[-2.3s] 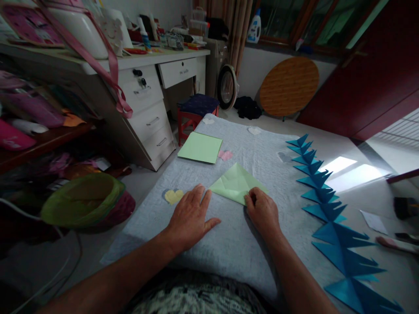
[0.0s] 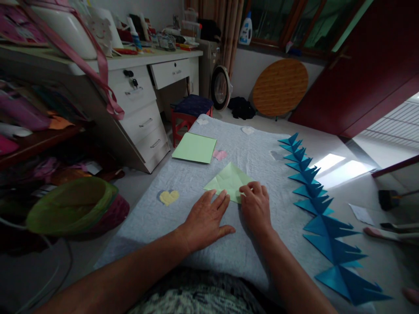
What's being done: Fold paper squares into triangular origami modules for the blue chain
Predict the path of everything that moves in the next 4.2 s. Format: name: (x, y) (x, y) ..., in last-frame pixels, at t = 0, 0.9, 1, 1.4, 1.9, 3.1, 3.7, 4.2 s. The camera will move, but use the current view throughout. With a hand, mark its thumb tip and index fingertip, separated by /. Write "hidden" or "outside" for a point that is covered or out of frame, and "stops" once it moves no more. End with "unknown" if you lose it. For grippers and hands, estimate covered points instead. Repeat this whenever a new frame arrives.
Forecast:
left hand: (235, 230)/(229, 198) (219, 217)/(210, 195) (219, 217)/(209, 194) (215, 216)/(206, 194) (207, 213)/(200, 198) (205, 197)/(215, 197) (204, 198)/(208, 201) (205, 200)/(210, 202)
right hand: (243, 194)/(238, 194) (220, 211)/(217, 196) (222, 212)/(220, 197) (243, 220)/(240, 206) (250, 202)/(253, 195) (246, 210)/(237, 202) (237, 213)/(229, 208) (238, 206)/(231, 207)

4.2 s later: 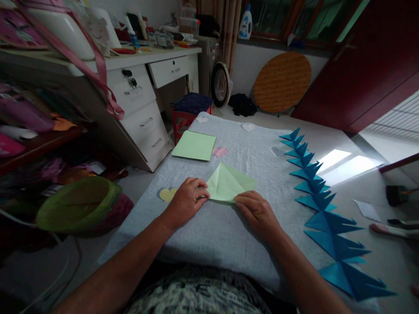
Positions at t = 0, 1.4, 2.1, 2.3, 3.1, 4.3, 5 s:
left hand: (205, 197)/(210, 199) (206, 192)/(204, 195) (207, 192)/(203, 196) (209, 194)/(211, 191) (229, 227)/(231, 201) (205, 195)/(204, 194) (204, 192)/(203, 195)
right hand: (237, 203)/(231, 204) (235, 193)/(240, 201) (240, 191)/(241, 197) (241, 191)/(241, 198) (242, 191)/(242, 197) (221, 209)/(219, 201) (219, 194)/(217, 191)

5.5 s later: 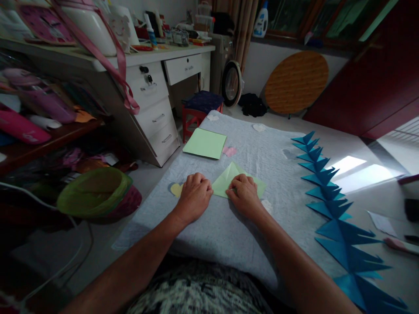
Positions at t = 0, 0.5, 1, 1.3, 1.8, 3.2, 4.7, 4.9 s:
left hand: (211, 189)/(210, 192) (204, 189)/(205, 190) (222, 212)/(223, 193) (221, 216)/(221, 195) (225, 223)/(226, 196) (216, 219)/(216, 197) (223, 192)/(230, 196) (217, 188)/(223, 191)
right hand: (228, 190)/(229, 192) (228, 190)/(229, 192) (228, 190)/(229, 191) (228, 189)/(229, 192) (233, 188)/(236, 190) (233, 216)/(231, 206) (246, 206)/(246, 190) (251, 205)/(245, 196)

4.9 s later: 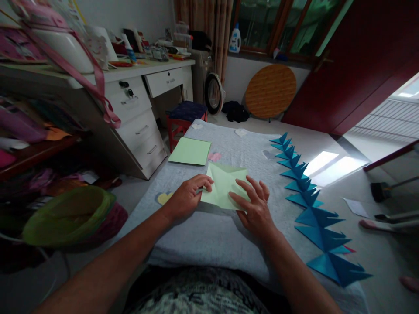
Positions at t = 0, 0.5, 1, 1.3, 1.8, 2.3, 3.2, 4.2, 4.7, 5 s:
left hand: (204, 192)/(209, 194) (200, 202)/(202, 204) (193, 200)/(198, 202) (194, 199)/(197, 202) (195, 195)/(195, 199) (205, 210)/(215, 205) (209, 213)/(215, 205) (210, 213)/(215, 205) (210, 213)/(215, 206) (209, 212)/(213, 208)
right hand: (237, 204)/(230, 196) (223, 211)/(217, 213) (223, 210)/(220, 215) (226, 203)/(224, 208) (227, 197)/(232, 203) (226, 197)/(230, 202) (230, 195)/(232, 200) (231, 193)/(233, 199) (231, 194)/(231, 198) (218, 204)/(215, 209)

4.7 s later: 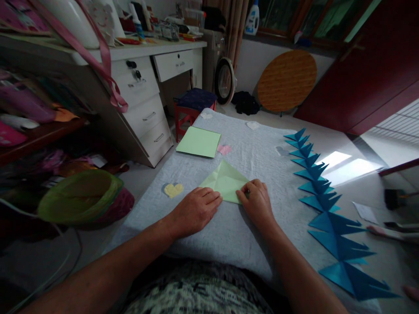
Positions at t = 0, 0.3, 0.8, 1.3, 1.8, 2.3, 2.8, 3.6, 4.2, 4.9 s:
left hand: (217, 208)/(222, 202) (217, 207)/(221, 204) (201, 193)/(201, 188) (199, 190)/(199, 191) (194, 188)/(195, 192) (193, 199)/(204, 192) (198, 211)/(199, 194) (204, 214)/(206, 198) (199, 211)/(201, 198) (221, 194)/(228, 199)
right hand: (240, 190)/(240, 194) (226, 200)/(222, 205) (221, 201)/(219, 204) (217, 207)/(215, 200) (205, 218)/(204, 194) (203, 218)/(204, 193) (209, 223)/(211, 197) (222, 225)/(224, 202) (245, 214)/(245, 209) (237, 206)/(237, 194)

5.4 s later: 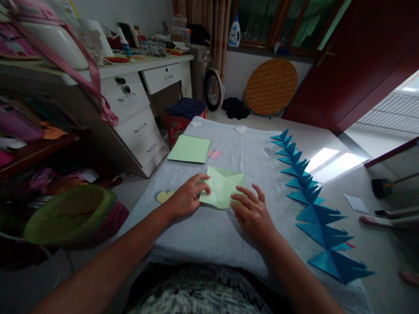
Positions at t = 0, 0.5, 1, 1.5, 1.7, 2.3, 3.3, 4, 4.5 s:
left hand: (200, 197)/(210, 197) (198, 202)/(201, 206) (192, 201)/(195, 203) (192, 196)/(192, 201) (192, 196)/(192, 200) (208, 213)/(214, 203) (211, 219)/(215, 202) stops
right hand: (235, 206)/(229, 209) (224, 212)/(218, 210) (225, 207)/(221, 209) (226, 195)/(230, 203) (227, 194)/(230, 201) (227, 191)/(230, 199) (230, 191)/(232, 198) stops

